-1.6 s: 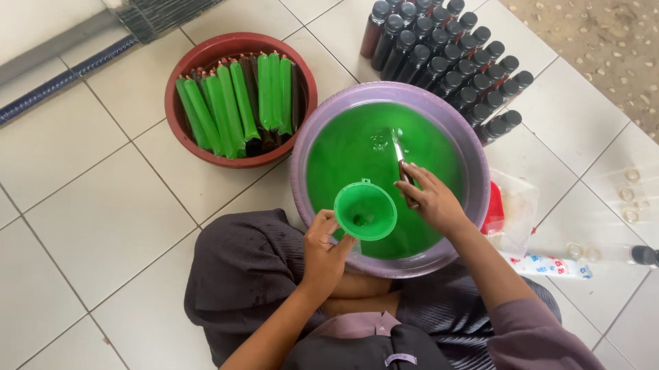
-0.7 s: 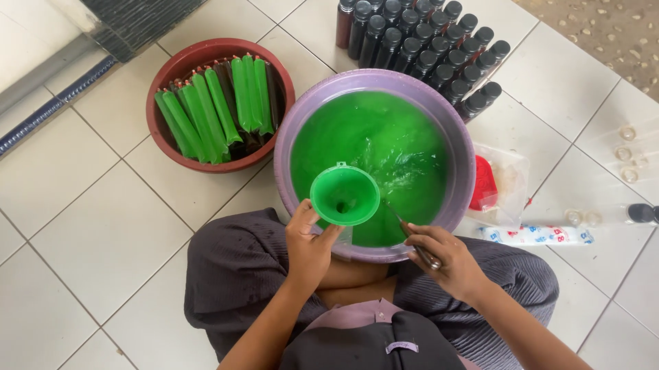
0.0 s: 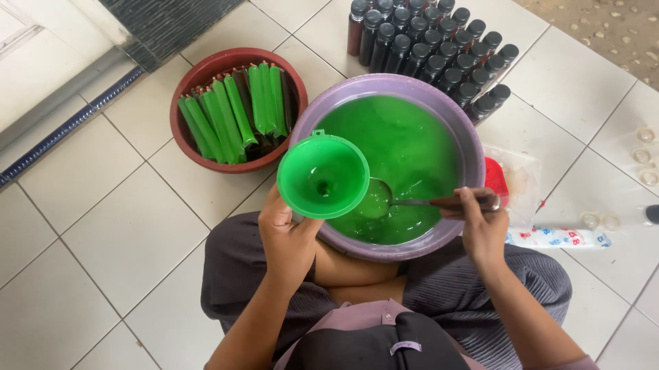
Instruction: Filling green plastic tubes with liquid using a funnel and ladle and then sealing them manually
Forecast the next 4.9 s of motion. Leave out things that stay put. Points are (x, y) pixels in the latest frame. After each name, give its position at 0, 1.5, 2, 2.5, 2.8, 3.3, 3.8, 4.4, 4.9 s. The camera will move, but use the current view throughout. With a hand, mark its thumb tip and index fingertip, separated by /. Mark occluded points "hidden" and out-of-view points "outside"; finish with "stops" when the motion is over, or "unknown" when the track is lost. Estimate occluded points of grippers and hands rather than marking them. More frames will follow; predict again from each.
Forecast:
green plastic funnel: (323, 178) (404, 111) (398, 97) (394, 84) (389, 83) (366, 94) (352, 111) (363, 113) (361, 113)
metal ladle with brown handle: (424, 202) (543, 63) (542, 79) (542, 100) (496, 149) (429, 137) (407, 154) (396, 221) (396, 228)
plastic tube of green liquid: hidden hidden (382, 147) (378, 140) (376, 142) (356, 156) (340, 167) (351, 170) (348, 172)
left hand: (331, 198)/(322, 186) (398, 134)/(391, 124) (395, 117)/(389, 109) (388, 111)/(386, 100) (381, 109)/(383, 97) (361, 127)/(361, 115) (347, 139)/(348, 130) (355, 142)/(356, 138) (352, 143)/(353, 137)
right hand: (465, 189)/(456, 194) outside unknown

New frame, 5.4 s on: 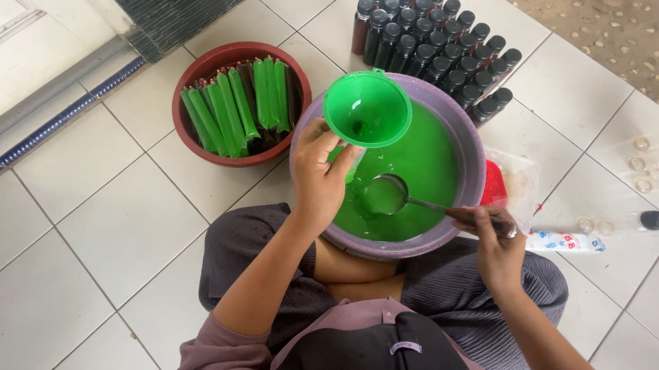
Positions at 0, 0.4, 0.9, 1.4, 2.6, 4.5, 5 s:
green plastic funnel: (367, 110) (375, 111) (390, 116) (399, 122) (391, 114) (401, 104) (401, 100)
metal ladle with brown handle: (432, 207) (481, 182) hidden hidden (508, 153) hidden hidden
plastic tube of green liquid: (352, 168) (362, 169) (374, 170) (381, 168) (375, 166) (383, 157) (382, 156)
left hand: (360, 139)/(362, 133) (366, 141)/(368, 133) (382, 147)/(383, 139) (391, 146)/(394, 135) (384, 144)/(385, 134) (395, 129)/(396, 118) (395, 127)/(395, 116)
right hand: (478, 207)/(468, 211) (553, 174)/(532, 183) unknown

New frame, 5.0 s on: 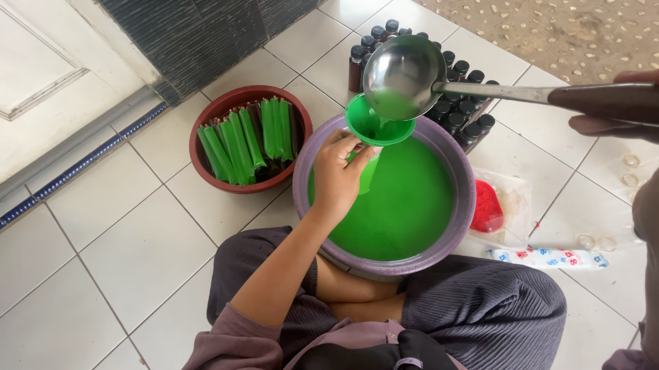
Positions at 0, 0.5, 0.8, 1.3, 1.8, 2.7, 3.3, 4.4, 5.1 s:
green plastic funnel: (380, 125) (379, 122) (378, 121) (346, 141) (336, 156) (401, 126) (486, 213) (482, 221) (482, 221)
metal ladle with brown handle: hidden (507, 102) (493, 147) (584, 215) (506, 245) (525, 238) stops
plastic tube of green liquid: (368, 174) (367, 175) (368, 173) (371, 179) (367, 193) (382, 182) (394, 189) (381, 200) (391, 211)
left hand: (377, 148)/(377, 139) (375, 149)/(376, 140) (375, 149)/(376, 139) (357, 164)/(353, 159) (349, 180)/(347, 174) (383, 166)/(379, 160) (391, 172)/(391, 171) (380, 199)/(370, 183) (394, 172)/(402, 181)

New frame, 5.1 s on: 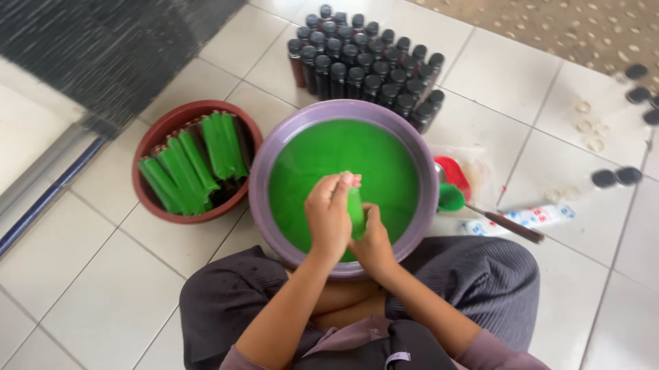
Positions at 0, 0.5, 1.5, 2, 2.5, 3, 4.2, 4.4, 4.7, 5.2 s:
plastic tube of green liquid: (355, 212) (346, 231) (363, 240) (357, 229) (360, 239) (360, 256) (322, 165) (427, 172) (264, 144) (397, 112)
rubber band: hidden hidden hidden hidden hidden (413, 183) (338, 160) (346, 189) (350, 184) (357, 177)
left hand: (347, 175)/(357, 182) (326, 187)/(335, 193) (329, 188)/(336, 193) (337, 193)/(347, 196) (339, 201)/(349, 207) (354, 212)/(360, 210) (323, 133)/(331, 133) (353, 175)/(368, 181) (359, 146)/(365, 148) (384, 153)/(389, 160)
right hand: (343, 235)/(359, 208) (346, 262)/(362, 245) (391, 222)/(386, 229) (465, 194)/(459, 193) (464, 184)/(463, 183) (419, 185)/(422, 182) (364, 176)/(356, 192) (341, 192)/(351, 207) (393, 162)/(406, 177) (357, 188)/(364, 208)

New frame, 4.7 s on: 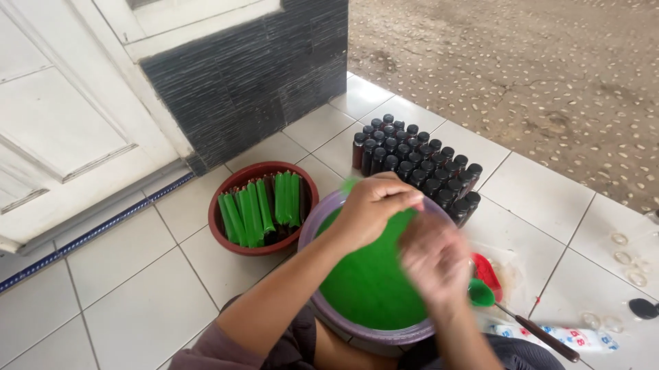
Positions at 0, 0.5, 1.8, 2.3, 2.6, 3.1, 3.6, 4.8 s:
plastic tube of green liquid: (352, 186) (450, 182) (523, 273) (447, 295) (498, 248) (498, 276) (394, 282) (375, 317)
rubber band: (405, 229) (409, 227) (425, 236) (427, 248) (429, 256) (424, 255) (394, 270) (373, 308)
left hand: (419, 200)/(423, 203) (437, 208)/(439, 214) (431, 223)/(439, 230) (425, 216)/(431, 226) (442, 231)/(447, 243) (437, 236)/(440, 251) (376, 257)/(384, 265) (369, 290)/(378, 294)
right hand: (439, 222)/(448, 237) (405, 240)/(407, 260) (413, 242)/(416, 234) (438, 232)/(440, 235) (422, 271)/(423, 289) (400, 267)/(391, 271) (424, 268)/(419, 287) (375, 307)/(375, 306)

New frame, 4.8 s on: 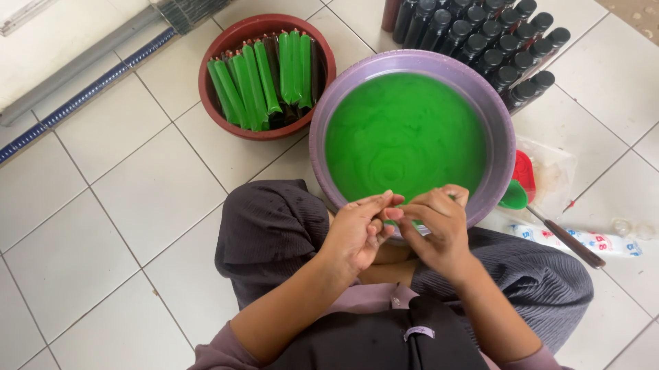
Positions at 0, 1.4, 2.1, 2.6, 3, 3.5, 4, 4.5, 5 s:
plastic tube of green liquid: (393, 223) (405, 219) (393, 196) (394, 213) (390, 209) (374, 187) (322, 150) (262, 60) hidden
rubber band: (392, 214) (407, 212) (405, 209) (406, 204) (401, 188) (359, 130) (314, 100) hidden hidden
left hand: (388, 193)/(398, 197) (399, 212)/(400, 211) (399, 210)/(399, 213) (400, 216)/(406, 198) (401, 205)/(396, 186) (366, 145)/(360, 133) (327, 148)/(326, 142) (278, 84)/(270, 69) (355, 162)/(358, 152)
right hand: (397, 216)/(397, 216) (429, 221)/(410, 209) (410, 213)/(411, 208) (408, 207)/(414, 212) (406, 191)/(411, 195) (376, 227)/(394, 198) (375, 205)/(374, 188) (501, 196)/(502, 189) (625, 144)/(634, 145)

